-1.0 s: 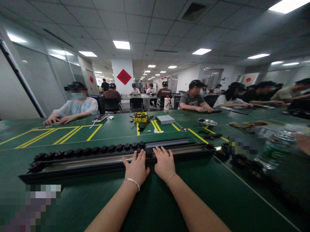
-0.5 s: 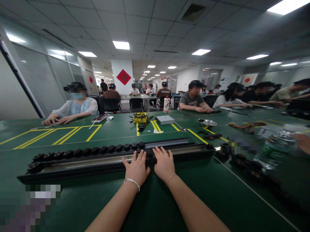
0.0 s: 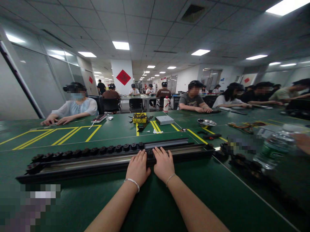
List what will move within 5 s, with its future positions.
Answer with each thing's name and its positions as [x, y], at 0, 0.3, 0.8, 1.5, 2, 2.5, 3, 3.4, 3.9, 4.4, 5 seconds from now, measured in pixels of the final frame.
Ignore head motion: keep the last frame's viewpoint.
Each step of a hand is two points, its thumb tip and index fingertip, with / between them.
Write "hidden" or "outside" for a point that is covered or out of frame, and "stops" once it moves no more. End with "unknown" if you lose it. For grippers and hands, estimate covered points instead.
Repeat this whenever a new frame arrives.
small black slider carriage: [149, 153] [149, 153] [150, 153] [150, 153] [150, 154] [151, 154] [152, 153] [154, 153] stops
right hand: [156, 163]/[152, 150] [156, 163]/[152, 150] [156, 162]/[154, 149] [161, 163]/[158, 148] [164, 163]/[159, 149] [165, 163]/[159, 149] [164, 163]/[159, 149] [164, 163]/[159, 149] [164, 163]/[159, 149] [164, 163]/[159, 149] [171, 155]/[166, 146]

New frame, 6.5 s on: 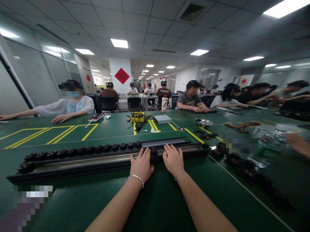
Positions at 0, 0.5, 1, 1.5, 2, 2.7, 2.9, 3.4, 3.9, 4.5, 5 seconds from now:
right hand: [165, 152]/[164, 146] [165, 152]/[164, 146] [165, 152]/[163, 146] [165, 152]/[163, 146] [165, 152]/[164, 146] [165, 152]/[163, 146] [165, 152]/[164, 146] [165, 152]/[164, 146] [164, 154]/[164, 147] [176, 160]/[172, 148] [176, 160]/[172, 148]

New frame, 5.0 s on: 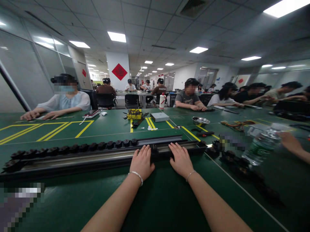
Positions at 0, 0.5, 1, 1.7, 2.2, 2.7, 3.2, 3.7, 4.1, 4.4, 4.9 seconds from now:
small black slider carriage: [155, 149] [156, 149] [157, 149] [158, 149] stops
left hand: [153, 163]/[152, 148] [154, 162]/[153, 148] [153, 162]/[153, 148] [155, 162]/[156, 148] stops

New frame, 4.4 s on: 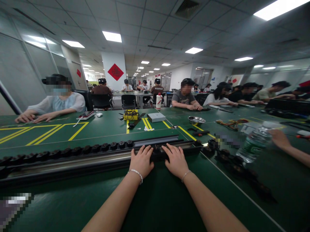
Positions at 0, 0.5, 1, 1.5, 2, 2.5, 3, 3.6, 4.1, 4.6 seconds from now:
right hand: [168, 159]/[163, 147] [168, 159]/[161, 148] [168, 159]/[161, 148] [168, 159]/[161, 149] [168, 159]/[162, 148] [168, 159]/[163, 147] [173, 158]/[169, 144] [174, 158]/[169, 144] [172, 159]/[165, 145] [171, 159]/[165, 147]

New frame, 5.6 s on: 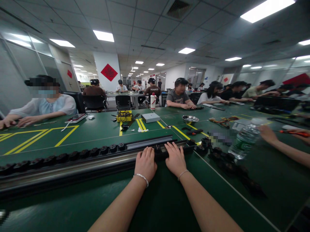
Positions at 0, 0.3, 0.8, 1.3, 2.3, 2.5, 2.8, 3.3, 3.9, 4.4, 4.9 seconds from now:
left hand: [154, 162]/[155, 149] [154, 162]/[156, 149] [155, 162]/[156, 147] [156, 162]/[157, 150] [158, 163]/[159, 150] [158, 162]/[159, 150] [158, 163]/[159, 150] [158, 162]/[160, 150] [158, 163]/[160, 150] [159, 162]/[161, 150] [161, 161]/[163, 151]

